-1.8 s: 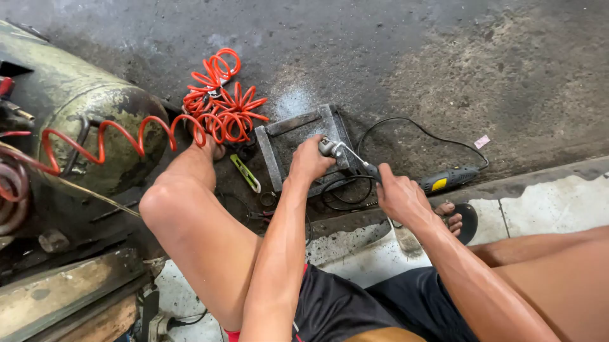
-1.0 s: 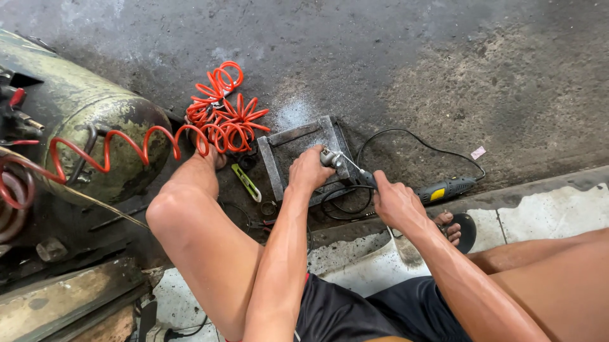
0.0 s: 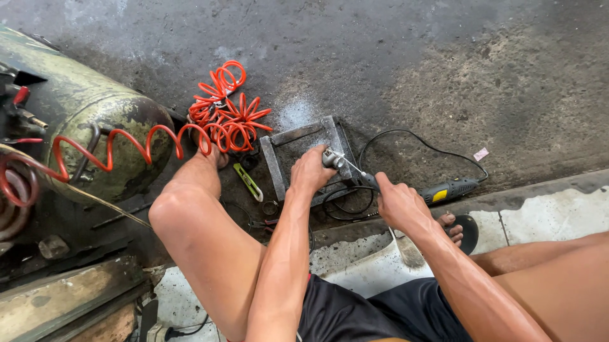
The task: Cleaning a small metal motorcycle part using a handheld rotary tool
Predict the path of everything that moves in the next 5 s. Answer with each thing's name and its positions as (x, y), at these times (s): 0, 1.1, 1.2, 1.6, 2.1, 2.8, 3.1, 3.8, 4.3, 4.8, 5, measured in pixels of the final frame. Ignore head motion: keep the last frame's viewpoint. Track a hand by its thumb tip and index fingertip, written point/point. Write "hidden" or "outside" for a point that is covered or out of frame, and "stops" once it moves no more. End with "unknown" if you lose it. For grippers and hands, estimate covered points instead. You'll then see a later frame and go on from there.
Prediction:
black rotary tool handpiece with long bit: (371, 181) (372, 179) (370, 180) (371, 178) (369, 181) (368, 177) (363, 181) stops
left hand: (334, 172)/(328, 148) (332, 171)/(327, 147) (332, 171)/(327, 147) (332, 171)/(326, 148) (331, 171)/(327, 147) (332, 173)/(327, 147) (324, 165)/(323, 139) stops
right hand: (384, 194)/(379, 181) (384, 197)/(381, 179) (386, 196)/(379, 178) (384, 195)/(380, 179) (382, 198)/(380, 184) (372, 187)/(372, 176) (363, 191)/(368, 186) (362, 193)/(367, 188) (363, 194)/(366, 185) stops

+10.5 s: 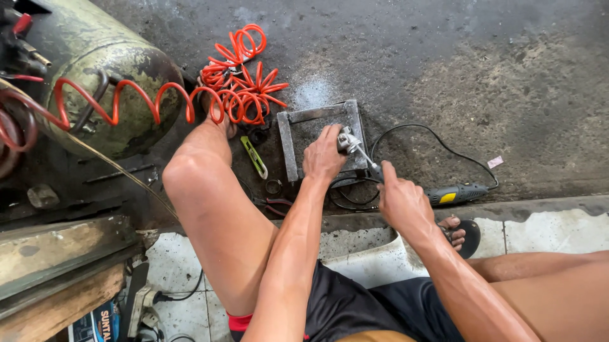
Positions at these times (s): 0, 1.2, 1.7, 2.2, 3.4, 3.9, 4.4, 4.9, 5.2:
small silver metal motorcycle part: (347, 142) (347, 141) (347, 142) (347, 141) (361, 214) (372, 313) (362, 278) (344, 153) (347, 146)
black rotary tool handpiece with long bit: (377, 171) (380, 170) (379, 170) (379, 170) (387, 246) (382, 226) (378, 205) (373, 184) (376, 176)
left hand: (338, 151)/(342, 130) (339, 152)/(342, 131) (340, 153)/(342, 131) (339, 152)/(342, 130) (349, 222)/(349, 205) (369, 316)/(366, 296) (355, 282)/(355, 265) (337, 164)/(338, 142) (340, 157)/(341, 134)
right hand: (380, 189)/(382, 167) (384, 186)/(387, 163) (382, 187)/(384, 165) (383, 186)/(385, 164) (390, 263)/(394, 234) unknown

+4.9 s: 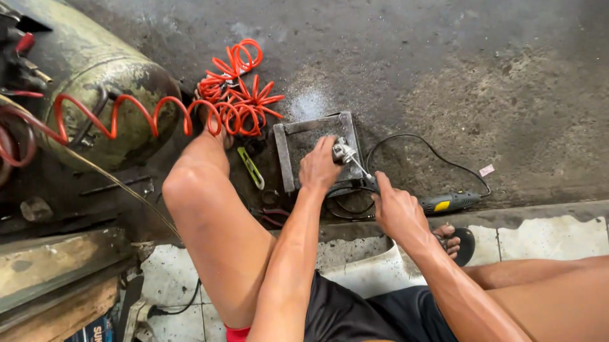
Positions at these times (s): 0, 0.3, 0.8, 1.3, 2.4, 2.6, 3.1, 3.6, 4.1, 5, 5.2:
small silver metal motorcycle part: (343, 151) (345, 145) stops
black rotary tool handpiece with long bit: (372, 181) (375, 174) (374, 170) (373, 170) (376, 170) (371, 179) (375, 172) (377, 174) (385, 172) (377, 175) (375, 177)
left hand: (336, 162)/(336, 141) (339, 156)/(339, 133) (337, 153)/(338, 131) (337, 152)/(337, 129) (336, 149)/(336, 128) (337, 150)/(338, 128) (334, 149)/(336, 127) (335, 148)/(336, 127) (340, 152)/(341, 128) stops
right hand: (375, 198)/(377, 177) (378, 190)/(379, 169) (376, 187)/(377, 166) (377, 186)/(379, 165) (375, 188)/(377, 166) (374, 192)/(375, 172) (378, 188)/(380, 167) (380, 189)/(383, 169) (378, 178)/(383, 176) (375, 183)/(382, 181) (374, 184)/(381, 183)

